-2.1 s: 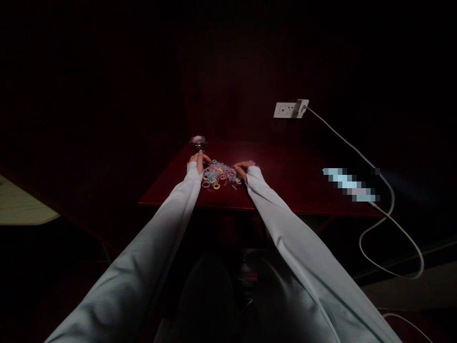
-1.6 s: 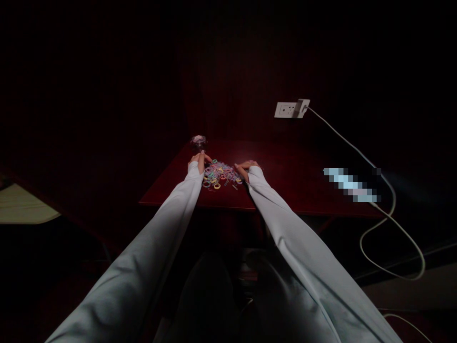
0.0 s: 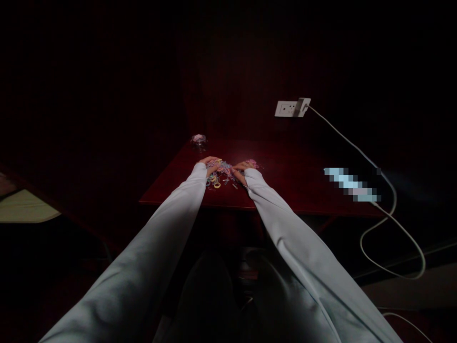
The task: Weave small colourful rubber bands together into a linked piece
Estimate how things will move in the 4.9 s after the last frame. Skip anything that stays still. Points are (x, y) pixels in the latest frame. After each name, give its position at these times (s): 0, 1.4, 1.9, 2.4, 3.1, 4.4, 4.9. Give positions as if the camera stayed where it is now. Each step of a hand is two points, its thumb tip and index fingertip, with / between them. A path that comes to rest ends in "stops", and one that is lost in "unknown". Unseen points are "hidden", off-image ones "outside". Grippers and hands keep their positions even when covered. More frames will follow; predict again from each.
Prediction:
left hand: (220, 166)/(219, 161) (214, 158)/(212, 159) (216, 158)/(213, 160) unknown
right hand: (230, 169)/(228, 170) (229, 170)/(230, 182) (226, 163)/(225, 164) (219, 165)/(219, 167) (226, 165)/(225, 166) (231, 158)/(229, 165) (225, 158)/(227, 168)

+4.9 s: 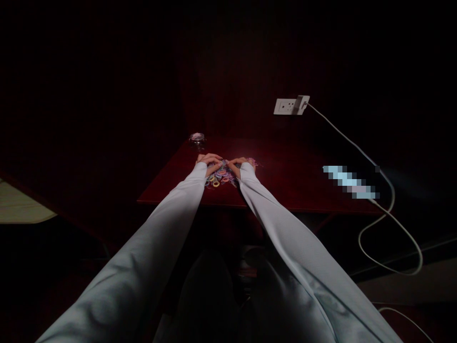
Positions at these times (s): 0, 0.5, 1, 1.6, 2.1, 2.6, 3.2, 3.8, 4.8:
orange rubber band: (225, 161) (225, 160) (225, 161) (224, 161) (224, 161) (223, 160) (223, 158) (225, 156) (255, 158)
left hand: (222, 164)/(220, 165) (222, 163)/(221, 165) (222, 163)/(220, 165) (220, 162)/(220, 166) (219, 162)/(220, 166) (217, 162)/(217, 167) (208, 155)/(210, 162) (205, 155)/(208, 161) (216, 158)/(217, 166)
right hand: (224, 157)/(226, 166) (224, 156)/(226, 166) (224, 157)/(225, 167) (223, 158)/(225, 169) (225, 159)/(226, 168) (228, 162)/(227, 167) (237, 157)/(235, 163) (241, 154)/(238, 161) (255, 152)/(255, 160)

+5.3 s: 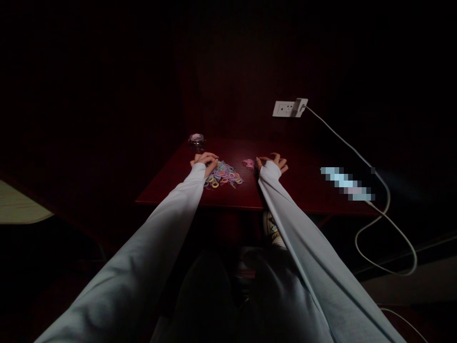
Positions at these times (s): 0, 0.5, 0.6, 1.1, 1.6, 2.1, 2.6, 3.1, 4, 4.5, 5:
right hand: (258, 157)/(257, 160) (259, 156)/(255, 158) (251, 158)/(248, 158) (225, 167)/(224, 168) (224, 168)/(227, 166) (226, 170)/(228, 170) (223, 167)/(225, 168) (220, 166)/(224, 168) (223, 168)/(226, 171) (224, 168)/(224, 168) (218, 169)/(222, 171)

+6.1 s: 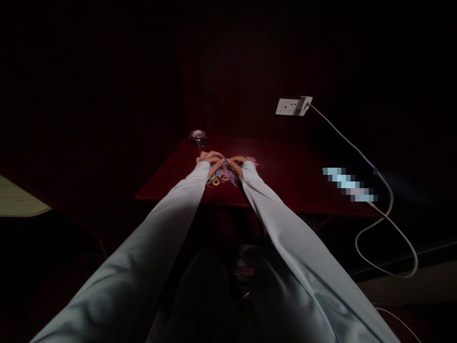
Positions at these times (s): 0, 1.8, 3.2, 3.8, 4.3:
right hand: (224, 159)/(224, 163) (223, 157)/(227, 167) (232, 157)/(234, 165) (240, 154)/(241, 161) (225, 157)/(230, 167)

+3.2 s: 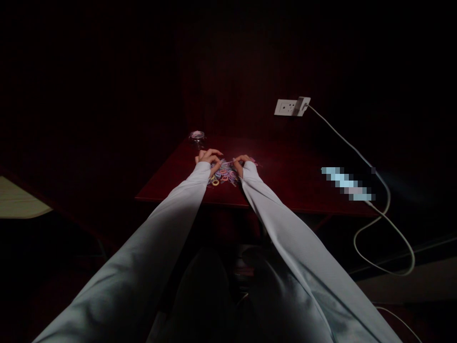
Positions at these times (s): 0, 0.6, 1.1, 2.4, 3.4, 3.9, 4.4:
pink rubber band: (228, 160) (232, 160) (228, 162) (267, 157) hidden hidden hidden
right hand: (232, 158)/(233, 165) (239, 154)/(240, 162) (224, 158)/(230, 167) (267, 155)/(262, 161) (231, 164)/(232, 176) (235, 160)/(233, 168) (238, 158)/(236, 170)

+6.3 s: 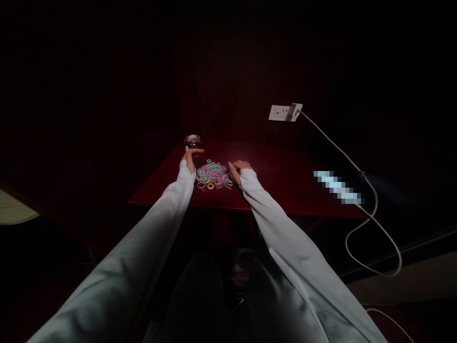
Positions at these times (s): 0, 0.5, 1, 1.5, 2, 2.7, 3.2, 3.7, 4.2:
pale pink rubber band: hidden hidden hidden hidden hidden (205, 167) (202, 163) (210, 160) (215, 160)
left hand: (184, 143)/(202, 152) (186, 140)/(202, 156) (198, 156)/(203, 159) (199, 163)/(205, 169) (202, 164)/(204, 169) (205, 167)/(200, 171) (203, 159)/(201, 165) (210, 158)/(207, 164) (216, 157)/(210, 164)
right hand: (227, 163)/(224, 170) (203, 175)/(199, 170) (223, 161)/(216, 166) (224, 166)/(219, 164) (226, 166)/(220, 165) (226, 166)/(219, 166) (225, 166)/(218, 166) (212, 169)/(211, 168) (213, 165)/(215, 172)

